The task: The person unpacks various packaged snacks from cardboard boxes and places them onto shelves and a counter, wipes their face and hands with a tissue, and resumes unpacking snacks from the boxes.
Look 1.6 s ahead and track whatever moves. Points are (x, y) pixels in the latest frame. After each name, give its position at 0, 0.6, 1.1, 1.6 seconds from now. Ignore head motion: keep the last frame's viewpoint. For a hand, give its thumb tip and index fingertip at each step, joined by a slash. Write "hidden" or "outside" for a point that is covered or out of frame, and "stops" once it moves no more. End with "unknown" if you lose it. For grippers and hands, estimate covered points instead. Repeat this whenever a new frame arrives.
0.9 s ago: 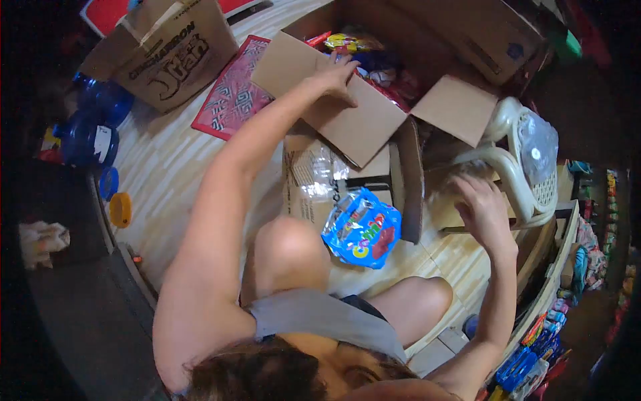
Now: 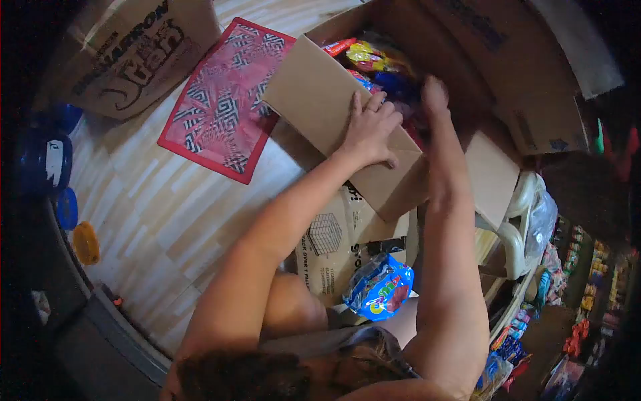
blue Oreo cookie pack: (403, 88) (506, 173) (544, 317) (504, 351)
left hand: (393, 162)/(396, 122) (469, 183)/(454, 117) (553, 311)/(566, 279) (512, 347)/(516, 329)
right hand: (426, 85)/(426, 81) (553, 210)/(548, 206) (531, 339)/(552, 317) (491, 372)/(508, 352)

